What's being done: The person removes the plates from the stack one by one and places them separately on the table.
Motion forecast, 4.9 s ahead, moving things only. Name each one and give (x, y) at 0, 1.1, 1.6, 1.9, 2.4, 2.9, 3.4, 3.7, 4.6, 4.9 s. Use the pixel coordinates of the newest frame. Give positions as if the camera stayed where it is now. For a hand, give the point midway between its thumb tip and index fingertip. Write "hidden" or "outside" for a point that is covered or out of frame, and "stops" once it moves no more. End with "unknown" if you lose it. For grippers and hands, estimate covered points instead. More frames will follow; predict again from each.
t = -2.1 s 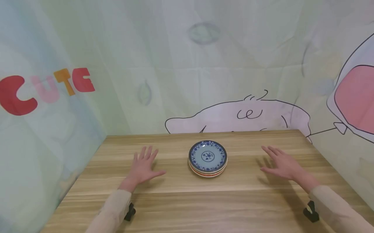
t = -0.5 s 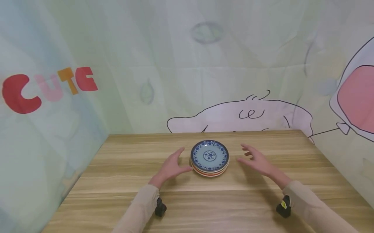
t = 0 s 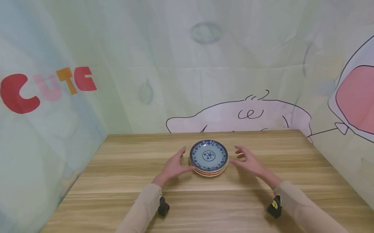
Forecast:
blue patterned plate: (209, 155) (209, 155) (209, 156) (209, 156) (209, 156) (210, 156) (213, 157) (214, 158) (219, 157) (222, 157)
right hand: (225, 152) (219, 152) (217, 153) (216, 154) (216, 154) (217, 153) (220, 152) (221, 152) (227, 151) (230, 150)

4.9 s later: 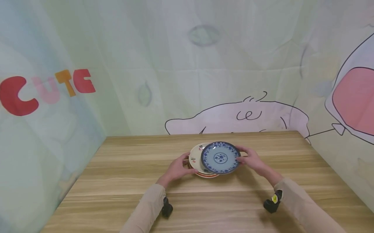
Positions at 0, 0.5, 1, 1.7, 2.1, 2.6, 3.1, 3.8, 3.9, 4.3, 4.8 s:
blue patterned plate: (221, 158) (230, 155) (240, 153) (249, 156) (248, 159) stops
right hand: (228, 151) (238, 150) (248, 150) (256, 153) (256, 157) (256, 159) (256, 160) (256, 161) (256, 160) (259, 158) (250, 150)

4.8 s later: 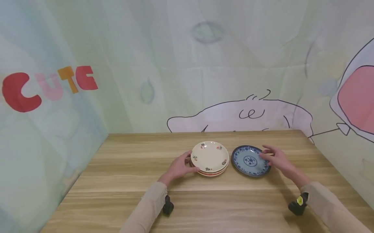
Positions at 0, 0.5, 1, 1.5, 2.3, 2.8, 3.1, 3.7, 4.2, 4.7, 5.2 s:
cream floral plate: (210, 156) (210, 156) (210, 156) (210, 156) (210, 156) (211, 156) (213, 156) (215, 157) (221, 157) (235, 152) (250, 151)
right hand: (253, 149) (236, 148) (223, 149) (217, 151) (218, 153) (220, 152) (222, 152) (224, 151) (230, 149) (244, 146) (260, 146)

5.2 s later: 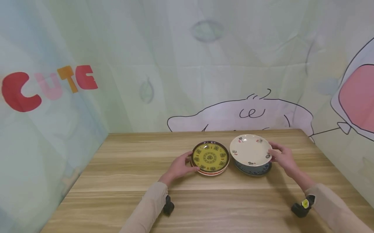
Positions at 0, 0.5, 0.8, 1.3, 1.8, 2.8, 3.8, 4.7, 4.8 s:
cream floral plate: (251, 150) (269, 151) (279, 152) (291, 156) (293, 159) stops
right hand: (261, 145) (279, 148) (289, 151) (301, 157) (305, 162) (303, 166) (306, 158) (249, 145) (244, 145)

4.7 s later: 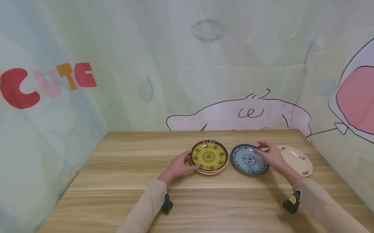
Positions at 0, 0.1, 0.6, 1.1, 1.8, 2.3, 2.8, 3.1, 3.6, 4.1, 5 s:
yellow plate with dark rim: (209, 156) (209, 156) (209, 156) (209, 156) (209, 156) (210, 156) (211, 156) (213, 157) (218, 156) (229, 157) (264, 169)
right hand: (248, 144) (243, 144) (226, 150) (219, 152) (216, 153) (217, 153) (219, 152) (220, 152) (226, 150) (238, 150) (270, 161)

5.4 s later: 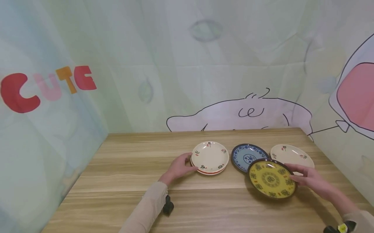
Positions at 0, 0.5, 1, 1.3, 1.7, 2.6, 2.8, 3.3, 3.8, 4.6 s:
yellow plate with dark rim: (272, 179) (272, 189) (270, 199) stops
right hand: (278, 169) (277, 177) (272, 181) (271, 182) (270, 182) (269, 176) (264, 169) (240, 158) (228, 157) (221, 157)

